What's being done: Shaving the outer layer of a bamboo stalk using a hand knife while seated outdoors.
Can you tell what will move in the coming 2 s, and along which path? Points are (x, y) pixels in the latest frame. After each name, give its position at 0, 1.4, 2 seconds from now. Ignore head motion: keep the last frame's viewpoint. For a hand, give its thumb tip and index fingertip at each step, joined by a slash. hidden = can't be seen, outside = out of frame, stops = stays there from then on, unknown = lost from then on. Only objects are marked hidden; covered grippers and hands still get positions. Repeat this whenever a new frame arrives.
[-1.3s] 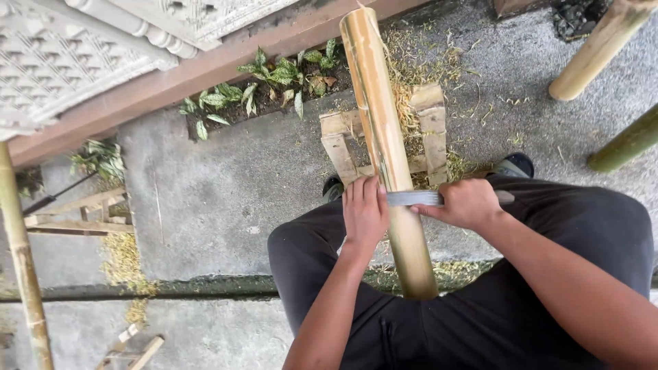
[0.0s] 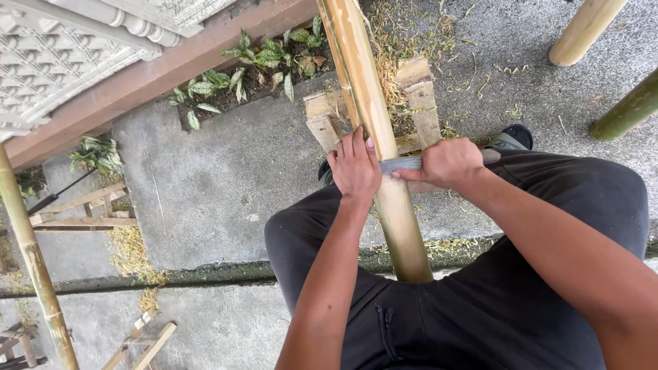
steel hand knife: (419, 162) (401, 105) (400, 80)
left hand: (368, 141)/(359, 127) (350, 83)/(343, 70) (351, 53)/(340, 39)
right hand: (396, 180)/(439, 176) (373, 120)/(420, 116) (374, 93)/(422, 92)

